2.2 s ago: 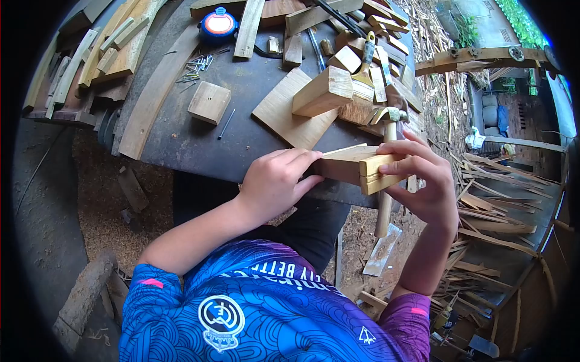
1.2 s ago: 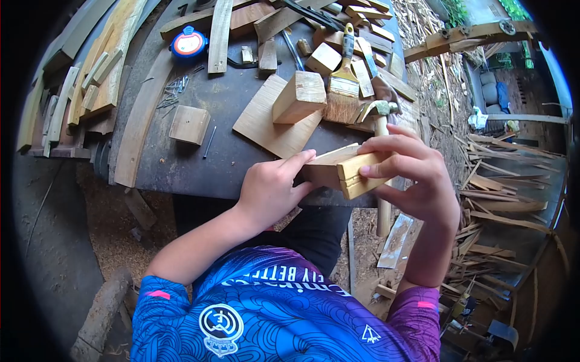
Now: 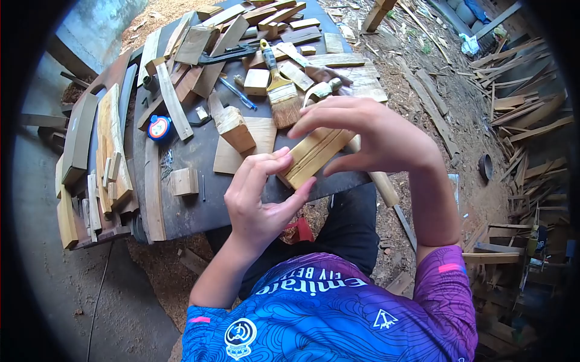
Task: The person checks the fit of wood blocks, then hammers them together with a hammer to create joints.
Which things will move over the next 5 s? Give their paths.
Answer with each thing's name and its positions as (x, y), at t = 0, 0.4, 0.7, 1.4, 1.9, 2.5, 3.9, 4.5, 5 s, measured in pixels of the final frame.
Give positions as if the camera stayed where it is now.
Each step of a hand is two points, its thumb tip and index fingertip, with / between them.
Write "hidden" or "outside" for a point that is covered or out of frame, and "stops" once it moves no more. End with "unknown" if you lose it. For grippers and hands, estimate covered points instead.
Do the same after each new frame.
H-shaped wood assembly with yellow ends: (314, 156) (304, 157) (310, 141) (295, 163) (298, 162) (301, 160) (324, 152) stops
left hand: (306, 181)/(288, 158) (307, 178)/(289, 157) (318, 171)/(311, 154) (173, 156)/(169, 144) (165, 163)/(165, 160) (169, 157)/(166, 157) (309, 144)/(318, 126) (314, 139)/(313, 105) (314, 146)/(308, 104)
right hand: (329, 169)/(303, 137) (325, 153)/(330, 143) (324, 155)/(329, 143) (323, 153)/(326, 145) (324, 154)/(328, 145) (324, 154)/(334, 147) (338, 157)/(342, 128) (336, 160)/(340, 128) (334, 160)/(340, 125)

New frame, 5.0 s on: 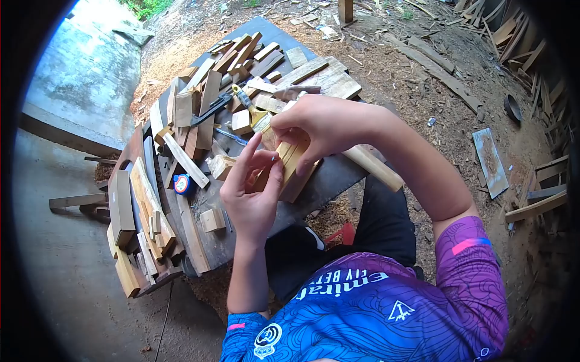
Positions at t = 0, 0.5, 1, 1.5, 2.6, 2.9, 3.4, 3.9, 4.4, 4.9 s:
H-shaped wood assembly with yellow ends: (295, 165) (296, 165) (296, 166) (294, 159) (288, 172) (290, 164) (283, 171) stops
claw hammer with wooden handle: (354, 153) (354, 153) (354, 153) (322, 130) (339, 182) (338, 173) (336, 179) (336, 178) (335, 178) (329, 167)
left hand: (279, 165)/(259, 135) (278, 163)/(271, 150) (280, 163)/(274, 156) (279, 161)/(274, 156) (279, 165)/(266, 154) (279, 164)/(266, 156) (281, 166)/(260, 146) (295, 175)/(268, 158) (293, 177)/(265, 152) (293, 192)/(268, 167)
right hand: (302, 170)/(297, 138) (302, 170)/(298, 140) (300, 172)/(293, 145) (328, 150)/(330, 125) (325, 216)/(311, 155) (329, 216)/(310, 146) (325, 209)/(303, 151) (326, 206)/(304, 150) (326, 202)/(301, 146) (317, 198)/(298, 143)

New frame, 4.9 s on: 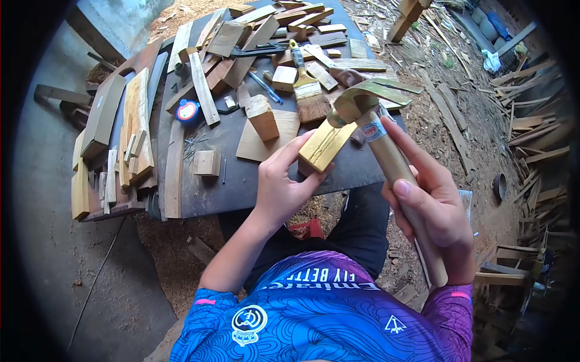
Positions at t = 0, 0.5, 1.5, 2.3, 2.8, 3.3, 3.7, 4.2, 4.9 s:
H-shaped wood assembly with yellow ends: (324, 147) (325, 146) (337, 141) (338, 133) (334, 143) (339, 135) (339, 135) (333, 152) (349, 127)
claw hammer with wooden handle: (390, 161) (389, 161) (396, 153) (430, 168) (378, 189) (457, 186) (412, 172) (376, 180) (351, 186)
left hand: (327, 168)/(312, 133) (332, 172)/(311, 126) (346, 149)/(324, 119) (344, 150)/(323, 120) (342, 148)/(322, 118) (344, 151)/(324, 122) (346, 152)/(324, 120) (343, 152)/(323, 123) (345, 154)/(329, 125)
right hand: (396, 185)/(382, 126) (394, 185)/(383, 125) (402, 185)/(389, 116) (408, 199)/(428, 124) (367, 214)/(379, 148) (428, 226)/(457, 139) (397, 198)/(414, 132) (366, 206)/(371, 150) (354, 220)/(338, 179)

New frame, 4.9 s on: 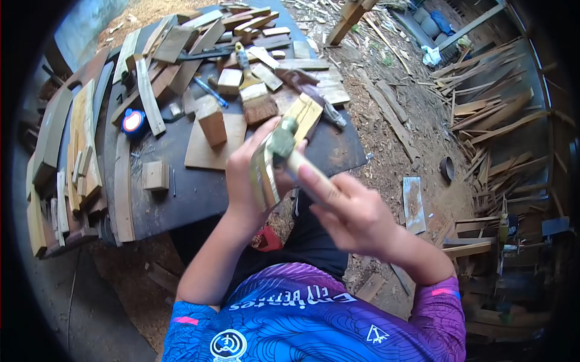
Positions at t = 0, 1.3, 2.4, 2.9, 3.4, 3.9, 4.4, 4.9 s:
H-shaped wood assembly with yellow ends: (302, 119) (291, 137) (291, 136) (299, 133) (297, 128) (294, 127) (304, 120) (298, 129)
claw hammer with wooden handle: (310, 178) (368, 174) (319, 191) (326, 166) (297, 187) (299, 209) (314, 175) (361, 153)
left hand: (300, 147)/(281, 119) (302, 147)/(282, 121) (297, 150)/(284, 121) (301, 151)/(287, 119) (285, 150)/(280, 131) (294, 148)/(288, 132) (294, 155)/(282, 135) (300, 149)/(290, 128)
right hand: (318, 211)/(299, 170) (356, 196)/(366, 132) (317, 209)/(308, 182) (327, 196)/(316, 168) (310, 220)/(291, 182) (318, 226)/(283, 200) (330, 208)/(322, 162) (357, 171)/(358, 105)

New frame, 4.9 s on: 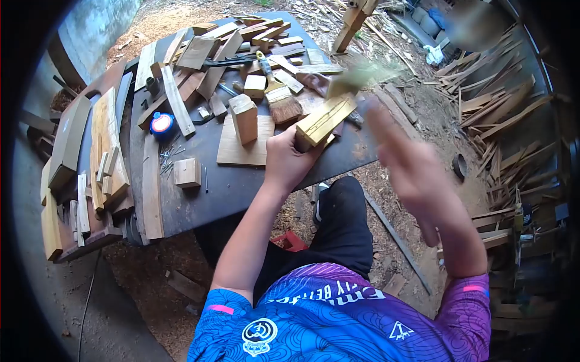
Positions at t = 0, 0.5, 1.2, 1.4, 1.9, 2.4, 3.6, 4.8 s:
H-shaped wood assembly with yellow ends: (324, 122) (321, 122) (322, 129) (328, 125) (329, 126) (336, 134) (318, 153) (319, 148)
claw hammer with wooden handle: (385, 131) (385, 145) (371, 147) (398, 127) (374, 83) (312, 92) (311, 104) (311, 104)
left hand: (328, 140)/(317, 123) (327, 136)/(318, 118) (328, 141)/(319, 128) (331, 141)/(318, 123) (325, 145)/(315, 116) (326, 162)/(321, 125) (316, 175)/(282, 153) (292, 189)/(280, 169)
right hand: (384, 146)/(380, 92) (382, 151)/(380, 112) (383, 151)/(378, 101) (395, 144)/(390, 97) (367, 89)/(362, 53) (315, 94)/(305, 74) (334, 180)/(350, 145) (354, 171)/(360, 145)

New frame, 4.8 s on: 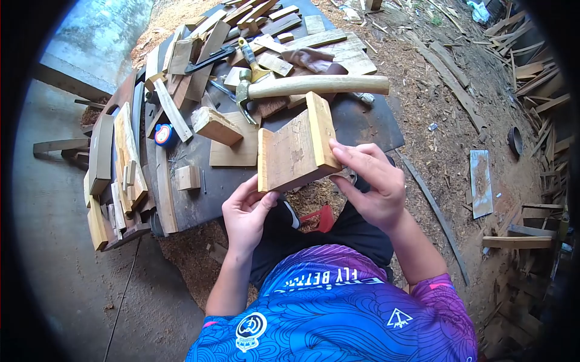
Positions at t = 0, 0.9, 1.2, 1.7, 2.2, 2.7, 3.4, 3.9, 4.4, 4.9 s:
H-shaped wood assembly with yellow ends: (295, 149) (310, 161) (319, 169) (324, 170) (318, 178) (303, 164) (302, 161) (290, 159) (278, 157) (280, 160)
left hand: (274, 194)/(263, 171) (284, 198)/(273, 173) (288, 194)/(277, 171) (295, 201)/(277, 164) (292, 213)/(284, 175) (277, 207)/(250, 155) (302, 177)/(270, 120) (296, 171)/(268, 123) (289, 167)/(262, 126) (191, 177)/(186, 172)
right hand: (335, 179)/(332, 151) (337, 170)/(351, 140) (348, 181)/(354, 147) (352, 183)/(349, 157) (348, 192)/(349, 157) (332, 179)/(331, 149) (324, 168)/(296, 145) (317, 162)/(283, 139) (318, 154)/(284, 144) (319, 157)/(285, 145)

